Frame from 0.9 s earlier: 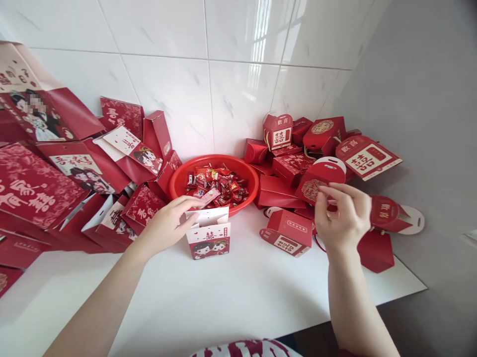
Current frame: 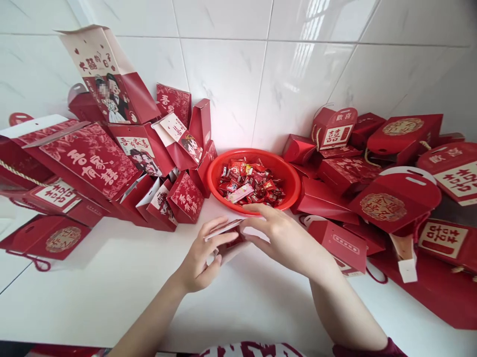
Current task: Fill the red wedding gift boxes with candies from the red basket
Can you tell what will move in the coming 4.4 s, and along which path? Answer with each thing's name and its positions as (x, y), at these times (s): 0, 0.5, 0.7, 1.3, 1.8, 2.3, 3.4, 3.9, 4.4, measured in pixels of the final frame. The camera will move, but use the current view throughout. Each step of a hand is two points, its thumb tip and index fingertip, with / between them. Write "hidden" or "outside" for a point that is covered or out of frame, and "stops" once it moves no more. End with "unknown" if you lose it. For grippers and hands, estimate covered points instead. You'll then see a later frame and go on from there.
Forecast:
red and white gift box with cartoon couple: (227, 241) (250, 232) (251, 230) (252, 231) (250, 228) (255, 239) (221, 270) (81, 253) (80, 227)
left hand: (221, 257)/(233, 234) (238, 229)/(254, 206) (240, 224)/(253, 204) (243, 223)/(255, 203) (240, 221)/(246, 201) (242, 247)/(251, 219) (207, 259)/(209, 261) (55, 252)/(39, 257) (65, 223)/(52, 219)
right hand: (253, 234)/(243, 230) (258, 194)/(259, 193) (251, 199)/(254, 196) (249, 191)/(251, 189) (254, 188)/(240, 186) (272, 259)/(269, 210) (257, 269)/(243, 259) (259, 263)/(248, 255) (257, 263)/(245, 256)

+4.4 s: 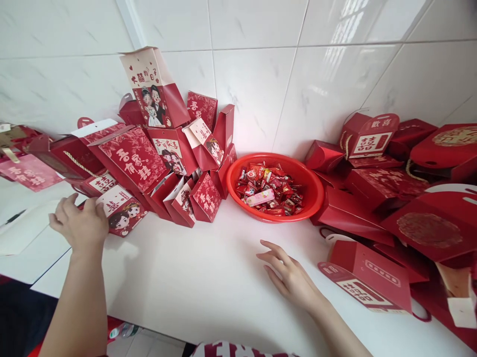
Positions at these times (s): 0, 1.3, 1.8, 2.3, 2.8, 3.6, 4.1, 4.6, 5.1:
small red double-happiness gift box with white interior: (368, 278) (368, 278) (368, 278) (368, 278) (368, 278) (370, 256) (280, 259) (275, 258) (271, 256)
left hand: (109, 206)/(101, 202) (277, 272)/(292, 255) (277, 266)/(291, 250) (276, 260)/(288, 244) (271, 248)/(276, 230) (266, 235)/(271, 228) (269, 253)/(276, 238) (248, 255)/(247, 254) (257, 251)/(258, 256)
right hand: (272, 267)/(260, 258) outside (348, 312)/(340, 310) (352, 310)/(347, 310) (350, 307)/(347, 310) (343, 262)/(336, 266) (290, 284)/(281, 275) (302, 257)/(312, 268) (287, 254)/(302, 282)

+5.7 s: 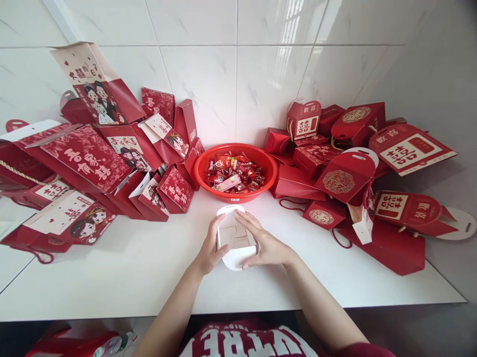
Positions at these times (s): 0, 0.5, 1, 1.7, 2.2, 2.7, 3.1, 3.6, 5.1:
small red double-happiness gift box with white interior: (236, 238) (237, 235) (236, 223) (235, 220) stops
red square candy packet with round emblem: hidden hidden hidden hidden hidden hidden hidden (241, 179) (226, 214)
left hand: (230, 244)/(225, 215) (237, 259)/(224, 214) (236, 241)/(231, 201) (237, 236)/(228, 200) (231, 236)/(225, 201) stops
right hand: (244, 271)/(237, 217) (243, 264)/(239, 214) (240, 240)/(240, 202) (236, 233)/(243, 199) (247, 166)/(246, 169) (237, 177)/(239, 178) (235, 173)/(234, 175) (230, 170)/(230, 178) unknown

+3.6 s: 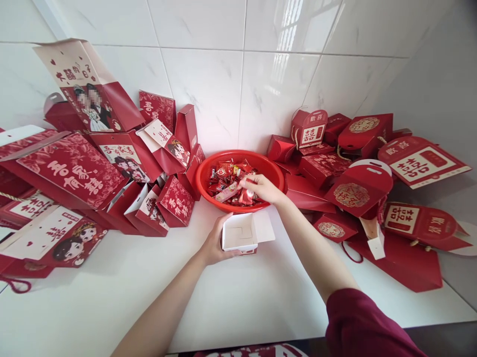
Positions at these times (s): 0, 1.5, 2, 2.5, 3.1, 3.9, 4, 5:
red square candy packet with round emblem: (250, 190) (235, 230) stops
red candy with white polka dots: hidden hidden hidden hidden (248, 182) (251, 185) (251, 186) (252, 199)

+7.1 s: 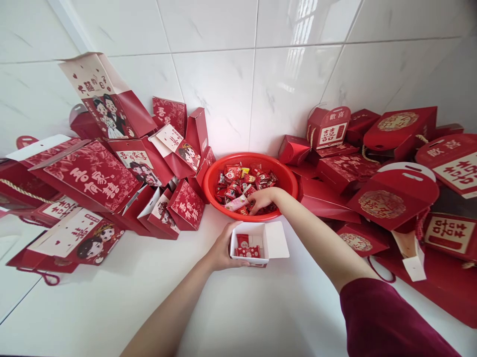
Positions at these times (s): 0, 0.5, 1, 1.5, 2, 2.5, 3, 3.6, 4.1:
small red double-happiness gift box with white interior: (249, 245) (249, 240) (255, 250) (251, 245) (250, 255) (251, 260) stops
red candy with white label: hidden (256, 186) (277, 197) (263, 238) (257, 249) (257, 249) hidden hidden hidden
left hand: (248, 267)/(242, 222) (248, 264)/(241, 219) (250, 278)/(246, 228) (253, 271)/(236, 226) (251, 284)/(235, 232) (217, 254)/(221, 237) (230, 224)/(233, 210) (253, 226)/(256, 213) (247, 223)/(256, 212)
right hand: (252, 219)/(248, 211) (259, 184)/(255, 191) (291, 197)/(285, 193) (280, 250)/(289, 247) (280, 233)/(275, 230) (295, 234)/(286, 225) (250, 252)/(246, 255) (278, 192)/(265, 179) (247, 213)/(237, 205)

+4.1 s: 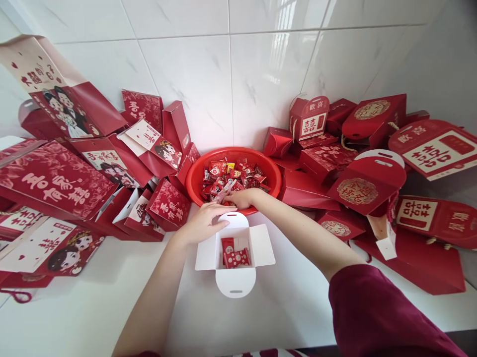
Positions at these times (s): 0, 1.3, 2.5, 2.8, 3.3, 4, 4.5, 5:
red wrapped candy: hidden hidden (221, 193) (237, 246) (238, 256) hidden hidden hidden
left hand: (230, 221)/(239, 209) (230, 231)/(235, 224) (232, 233)/(230, 230) (234, 232)/(236, 225) (220, 231)/(225, 224) (219, 282)/(220, 246) (222, 268)/(220, 246) (220, 268)/(223, 242)
right hand: (233, 210)/(223, 204) (229, 211)/(221, 208) (225, 191)/(224, 199) (240, 245)/(232, 238) (292, 243)/(283, 233) (247, 302)/(242, 239) (244, 256)/(245, 225) (243, 268)/(242, 256)

